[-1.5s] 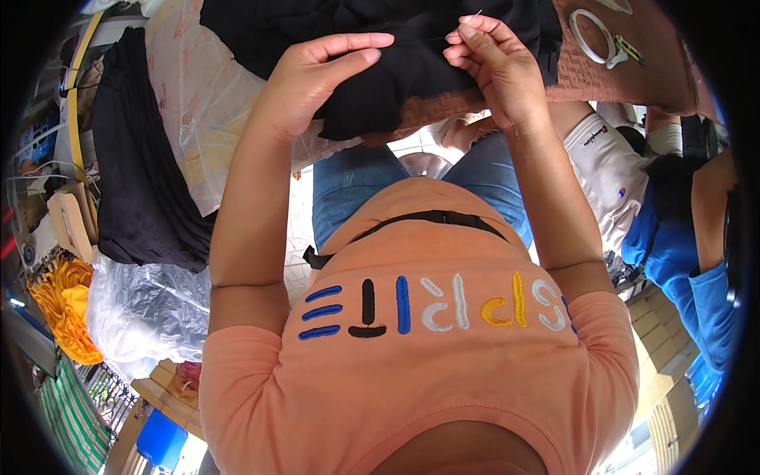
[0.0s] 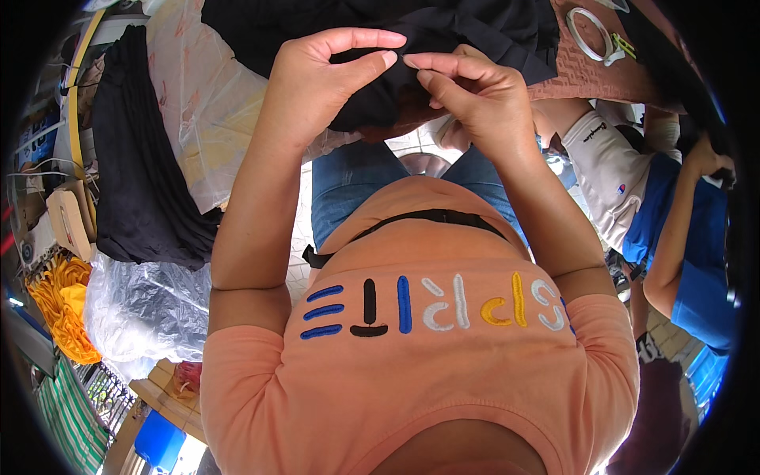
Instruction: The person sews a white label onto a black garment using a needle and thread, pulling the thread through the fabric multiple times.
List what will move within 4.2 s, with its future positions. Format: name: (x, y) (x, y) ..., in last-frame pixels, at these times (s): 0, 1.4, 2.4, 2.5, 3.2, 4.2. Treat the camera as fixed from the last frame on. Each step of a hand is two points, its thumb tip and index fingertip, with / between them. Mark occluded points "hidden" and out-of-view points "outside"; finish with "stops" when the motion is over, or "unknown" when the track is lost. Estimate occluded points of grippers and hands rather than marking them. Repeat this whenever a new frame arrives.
black garment: (392, 47) (394, 48) (394, 38) (394, 37) (391, 23) (386, 10)
sewing needle with thread: (412, 67) (414, 66) (415, 66) (416, 66) (429, 71) (443, 58)
left hand: (388, 60)/(392, 43) (391, 59)/(395, 42) (400, 69)/(409, 47) (400, 69)/(408, 46) (407, 68)/(413, 41) (431, 70)/(428, 38)
right hand: (424, 80)/(411, 61) (425, 78)/(415, 62) (427, 75)/(423, 69) (428, 75)/(423, 69) (449, 58)/(444, 49) (464, 40)/(448, 46)

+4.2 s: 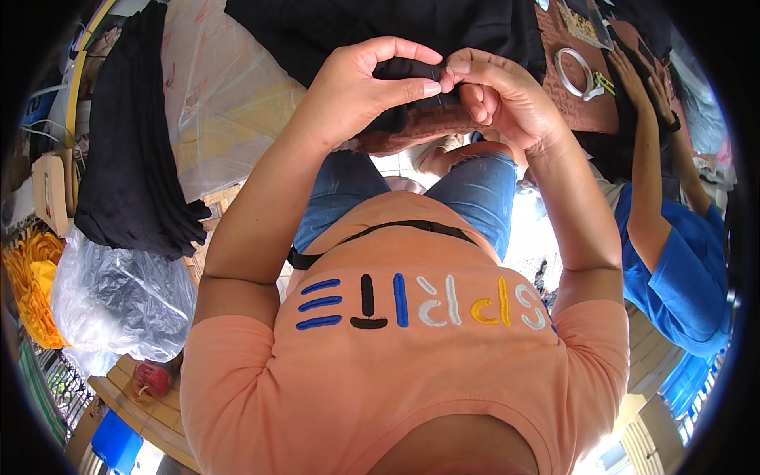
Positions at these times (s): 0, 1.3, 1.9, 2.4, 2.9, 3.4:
black garment: (401, 33) (401, 37) (401, 40) (400, 44) (401, 46) (403, 49)
sewing needle with thread: (443, 81) (431, 85) (429, 86) (430, 100) (423, 73) (434, 73)
left hand: (431, 90)/(432, 63) (425, 99)/(419, 55) (425, 96)/(418, 48) (423, 94)/(417, 46) (424, 86)/(414, 40) (429, 90)/(418, 45)
right hand: (463, 67)/(448, 72) (438, 74)/(438, 67) (448, 77)/(448, 68) (442, 102)/(439, 101) (445, 85)/(440, 86) (447, 76)/(442, 67)

